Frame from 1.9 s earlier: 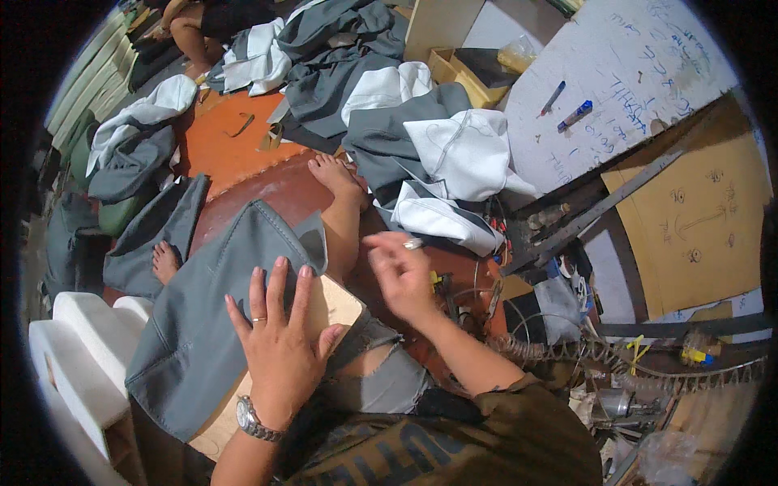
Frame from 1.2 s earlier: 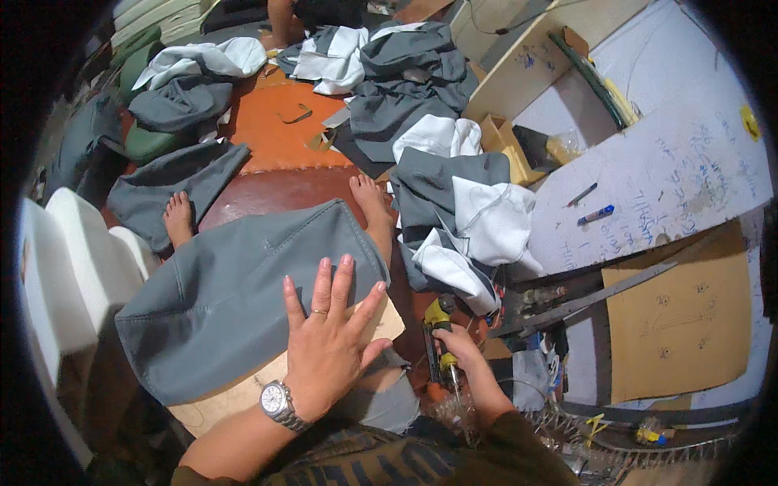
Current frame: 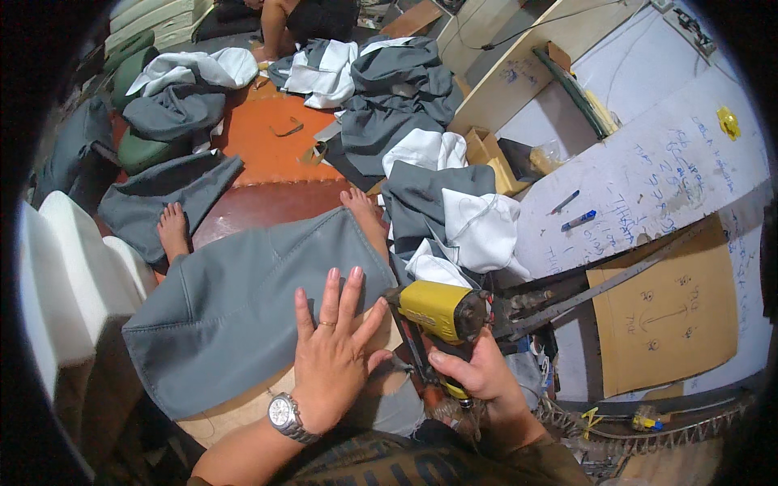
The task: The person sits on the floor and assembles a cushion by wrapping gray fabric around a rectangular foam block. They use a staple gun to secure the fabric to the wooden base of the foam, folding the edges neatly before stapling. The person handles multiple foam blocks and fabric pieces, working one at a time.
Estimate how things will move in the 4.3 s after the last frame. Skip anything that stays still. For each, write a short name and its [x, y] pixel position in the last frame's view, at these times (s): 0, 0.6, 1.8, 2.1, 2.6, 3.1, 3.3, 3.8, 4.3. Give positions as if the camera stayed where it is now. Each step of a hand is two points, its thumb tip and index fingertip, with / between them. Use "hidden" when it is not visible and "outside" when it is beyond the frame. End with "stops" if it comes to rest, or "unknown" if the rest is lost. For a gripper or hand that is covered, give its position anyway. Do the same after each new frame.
yellow staple gun: [438, 326] [443, 341] [444, 322] [442, 314] [437, 308] [457, 336] [476, 319] [437, 313] [430, 336]
left hand: [382, 357]/[379, 302] [369, 346]/[354, 289] [364, 345]/[341, 294] [366, 344]/[343, 291] [365, 342]/[339, 291] stops
right hand: [430, 357]/[423, 316] [440, 376]/[433, 338] [457, 345]/[432, 340] [451, 336]/[428, 321] [439, 325]/[427, 334] [451, 340]/[448, 342] [458, 350]/[457, 320] [421, 344]/[423, 306] [426, 348]/[426, 340]

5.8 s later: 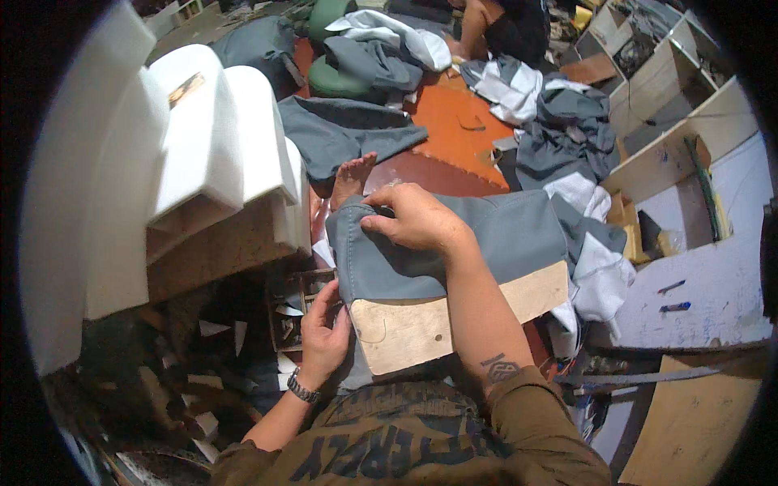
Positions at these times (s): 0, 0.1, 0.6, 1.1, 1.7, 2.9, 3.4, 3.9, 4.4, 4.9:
gray fabric cover: [468, 243] [474, 244] [458, 240] [457, 239] [445, 236] [428, 250] [432, 236] [430, 239] [423, 233] [416, 237]
wooden base block: [444, 326] [442, 329] [435, 328] [441, 328] [483, 306] [467, 320] [465, 307] [463, 304] [461, 302] [454, 306]
left hand: [345, 308]/[341, 280] [347, 309]/[347, 283] [320, 323]/[320, 300] [336, 331]/[339, 302] [324, 333]/[327, 315] [318, 278]/[313, 294] [320, 300]/[313, 296] [322, 328]/[313, 303] [325, 316]/[325, 272] [329, 324]/[334, 304]
right hand: [367, 224]/[365, 208] [365, 221]/[365, 209] [335, 212]/[339, 205] [335, 226]/[334, 207] [358, 325]/[361, 302] [356, 351]/[353, 324] [356, 324]/[349, 294] [349, 331]/[338, 303] [350, 331]/[348, 314] [353, 329]/[349, 308]

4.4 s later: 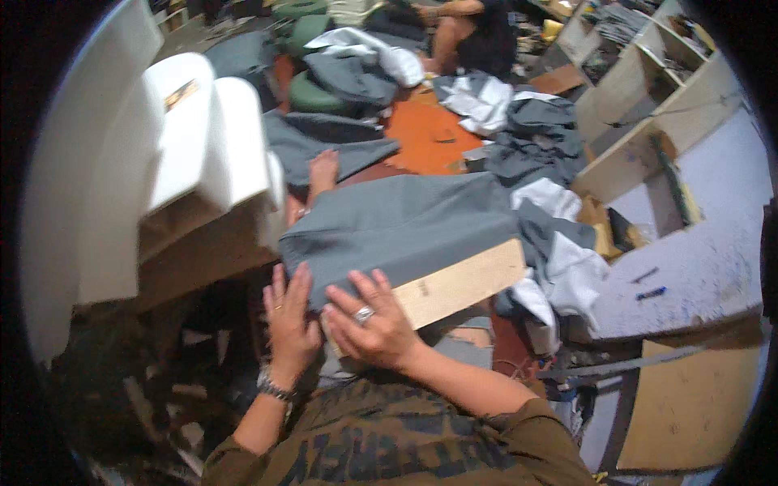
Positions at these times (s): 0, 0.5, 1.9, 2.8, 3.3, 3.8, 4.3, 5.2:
yellow staple gun: hidden hidden hidden [500, 306] [372, 320] [351, 326] [482, 319] [487, 326]
gray fabric cover: [399, 231] [393, 233] [389, 237] [381, 237] [378, 233] [380, 233] [370, 236] [393, 248]
wooden base block: [438, 293] [431, 296] [416, 296] [410, 302] [450, 283] [434, 291] [406, 303] [398, 315]
left hand: [308, 316]/[308, 272] [313, 322]/[318, 301] [320, 329]/[289, 285] [337, 325]/[312, 283] [340, 326]/[325, 297] [344, 329]/[323, 297] [298, 277]/[285, 260] [369, 216]/[357, 210]
right hand: [334, 326]/[331, 309] [336, 324]/[332, 303] [449, 385]/[456, 381] [496, 346]/[492, 315] [371, 359]/[367, 343] [353, 366]/[355, 346] [473, 352]/[468, 332] [490, 343]/[485, 359]

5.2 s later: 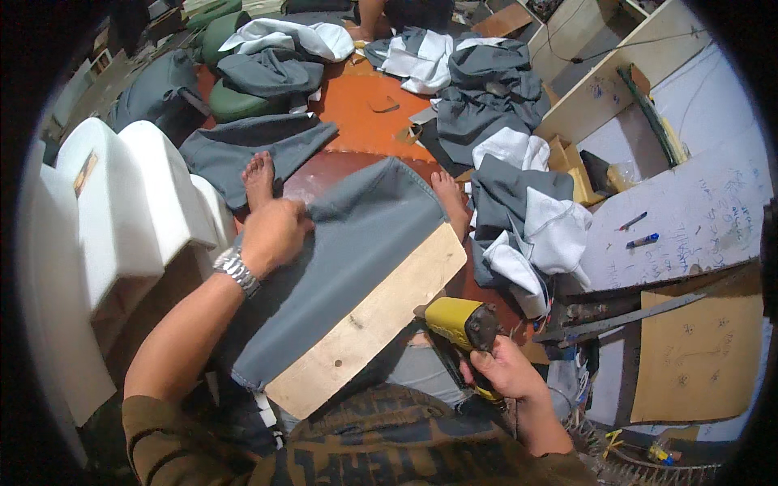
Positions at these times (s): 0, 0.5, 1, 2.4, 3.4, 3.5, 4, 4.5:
yellow staple gun: [459, 330] [456, 335] [451, 332] [455, 333] [401, 312] [433, 302] [487, 234] [468, 249]
wooden base block: [368, 322] [364, 318] [363, 313] [367, 317] [358, 338] [369, 326] [374, 332] [371, 340]
left hand: [307, 227]/[294, 223] [331, 244]/[306, 239] [320, 221]/[312, 203] [331, 263]/[335, 255] [327, 289]/[332, 264] [313, 278]/[322, 262] [312, 290]/[319, 246] [313, 294]/[317, 245]
right hand: [465, 352]/[464, 365] [457, 357]/[457, 366] [451, 360]/[448, 355] [451, 365]/[448, 353] [408, 339]/[406, 332] [440, 323]/[435, 316] [479, 257]/[482, 253] [459, 275]/[465, 267]

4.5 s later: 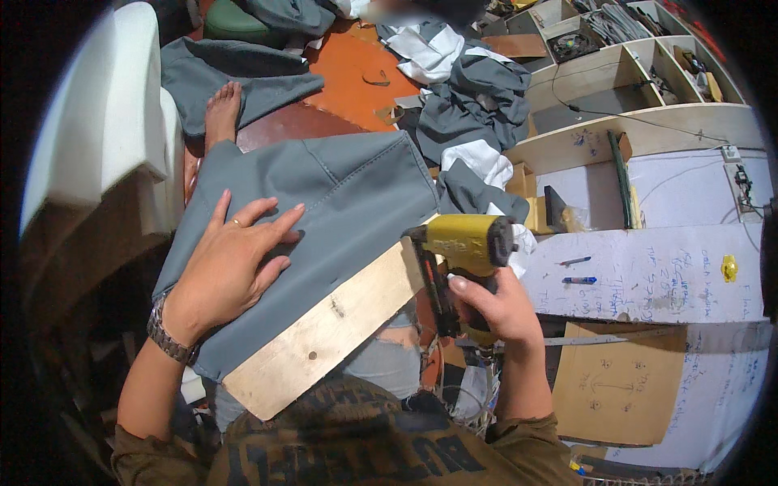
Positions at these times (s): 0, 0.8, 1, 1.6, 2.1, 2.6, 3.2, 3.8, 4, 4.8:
yellow staple gun: [462, 255] [417, 305] [393, 325] [343, 362] [500, 336] [405, 346] hidden hidden hidden hidden
gray fabric cover: [316, 233] [310, 231] [308, 229] [321, 224] [312, 216] [359, 211] [324, 202] [496, 149] [468, 112] [533, 154]
wooden base block: [331, 326] [334, 330] [324, 340] [304, 346] [347, 300] [363, 304] [401, 270] [564, 145] [523, 78] [564, 96]
left hand: [281, 264]/[300, 208] [288, 255]/[305, 198] [290, 249]/[309, 196] [299, 241]/[316, 191] [296, 239]/[311, 192] [322, 236]/[321, 190] [425, 283]/[444, 202] [498, 152]/[620, 57] [469, 99]/[588, 47] [542, 91]/[628, 32]
right hand: [451, 278]/[450, 270] [399, 341]/[394, 309] [373, 364]/[369, 325] [323, 407]/[318, 364] [479, 362]/[477, 330] [394, 361]/[399, 355] [437, 274]/[451, 252] [529, 107]/[539, 98] [532, 112]/[533, 95] [620, 129]/[617, 108]

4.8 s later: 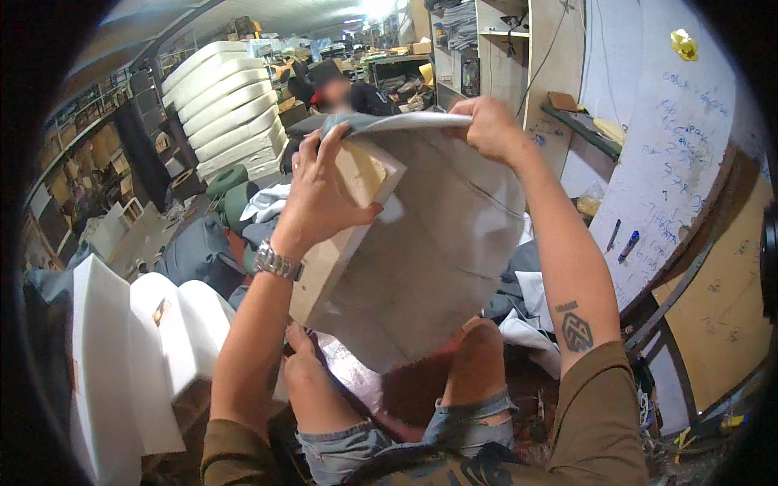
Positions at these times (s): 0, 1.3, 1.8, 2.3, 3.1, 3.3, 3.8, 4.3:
gray fabric cover: [425, 237] [382, 329] [382, 330] [384, 331] [374, 303] [374, 302] [350, 321] [340, 333]
wooden base block: [343, 231] [390, 367] [388, 370] [391, 374] [385, 328] [387, 331] [371, 356] [358, 372]
left hand: [368, 217]/[344, 132] [401, 353]/[357, 337] [398, 355]/[344, 338] [397, 354]/[341, 338] [397, 323]/[356, 298] [398, 323]/[360, 299] [353, 340]/[330, 337] [348, 345]/[305, 321]
right hand: [465, 140]/[448, 132] [412, 351]/[401, 342] [415, 355]/[406, 351] [410, 369]/[411, 366] [395, 324]/[398, 316] [389, 312]/[400, 294] [375, 334]/[375, 309] [361, 345]/[356, 325]

